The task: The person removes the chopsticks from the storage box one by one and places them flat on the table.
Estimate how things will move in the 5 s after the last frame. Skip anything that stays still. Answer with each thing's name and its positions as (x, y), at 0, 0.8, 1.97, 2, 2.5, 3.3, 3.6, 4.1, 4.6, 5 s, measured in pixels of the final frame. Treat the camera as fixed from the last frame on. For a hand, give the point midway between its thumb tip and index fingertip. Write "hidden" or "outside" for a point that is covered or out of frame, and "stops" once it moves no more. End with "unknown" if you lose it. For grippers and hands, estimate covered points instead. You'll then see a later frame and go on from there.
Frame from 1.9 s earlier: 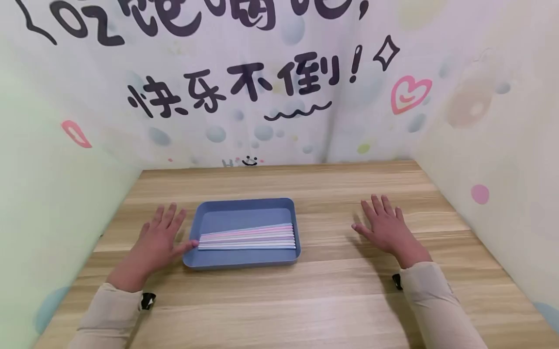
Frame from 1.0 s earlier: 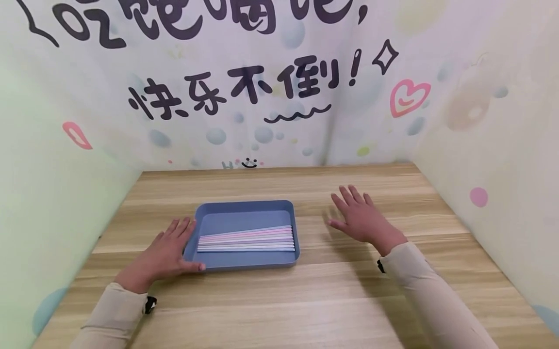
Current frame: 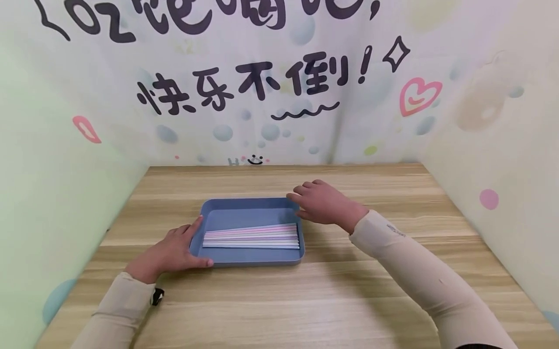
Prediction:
right hand: (292, 206) (268, 212) (248, 217) (247, 217) (247, 223) (251, 224) (251, 226) (250, 227) (249, 223) (250, 221)

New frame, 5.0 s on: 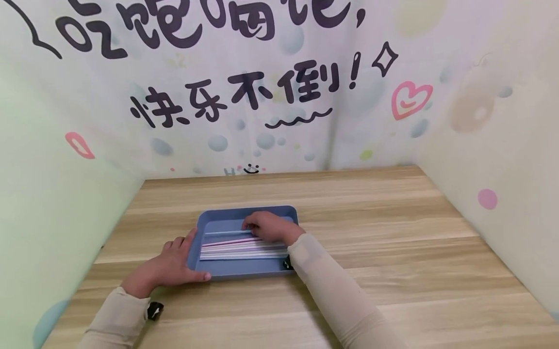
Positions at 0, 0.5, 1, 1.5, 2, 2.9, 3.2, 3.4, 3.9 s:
light blue chopstick: (249, 232) (248, 228) (249, 219) (271, 217) (300, 215) (330, 237) (345, 244) (351, 249) (356, 256)
right hand: (247, 230) (247, 226) (249, 218) (271, 215) (298, 214) (329, 237) (344, 244) (352, 249) (356, 256)

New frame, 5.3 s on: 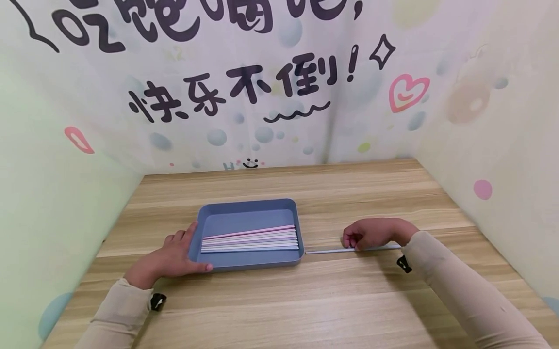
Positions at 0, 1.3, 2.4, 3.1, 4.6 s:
right hand: (353, 249) (307, 220) (254, 219) (248, 228) (248, 230)

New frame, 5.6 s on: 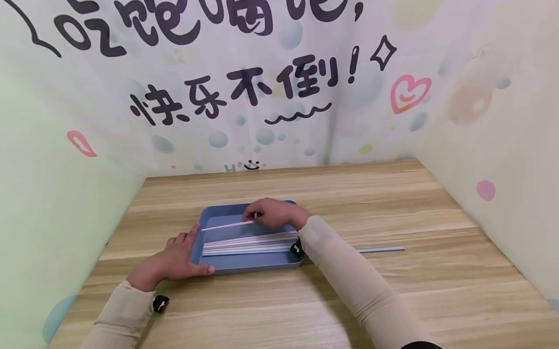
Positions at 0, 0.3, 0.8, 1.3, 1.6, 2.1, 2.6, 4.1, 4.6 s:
pink chopstick: (249, 222) (251, 221) (260, 221) (279, 219) (296, 215) (322, 217) (340, 221) (357, 244) (356, 245)
right hand: (249, 221) (251, 220) (259, 220) (278, 217) (294, 215) (321, 217) (337, 220) (354, 243) (354, 243)

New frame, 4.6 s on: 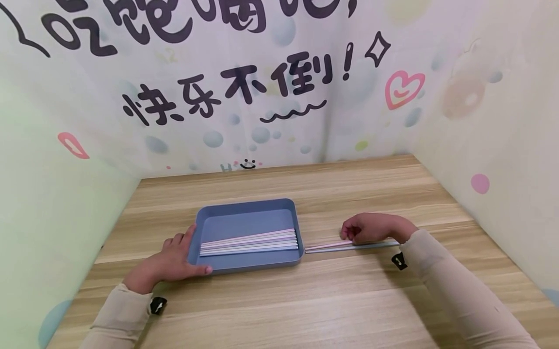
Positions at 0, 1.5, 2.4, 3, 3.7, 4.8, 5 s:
right hand: (351, 241) (323, 223) (273, 212) (252, 215) (245, 227) (246, 237) (246, 237)

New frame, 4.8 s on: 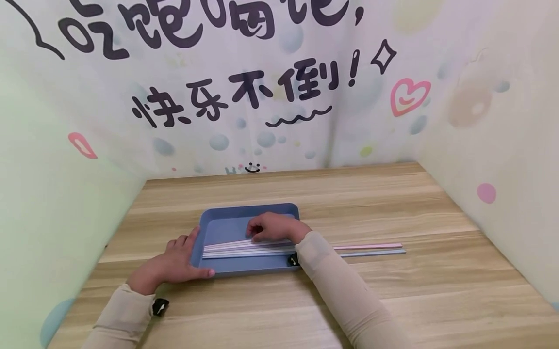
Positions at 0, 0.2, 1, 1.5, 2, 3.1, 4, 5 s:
pink chopstick: (249, 240) (249, 240) (250, 239) (250, 238) (251, 236) (251, 231) (255, 223) (294, 215)
right hand: (250, 240) (250, 240) (251, 238) (251, 238) (250, 237) (249, 230) (255, 222) (293, 216)

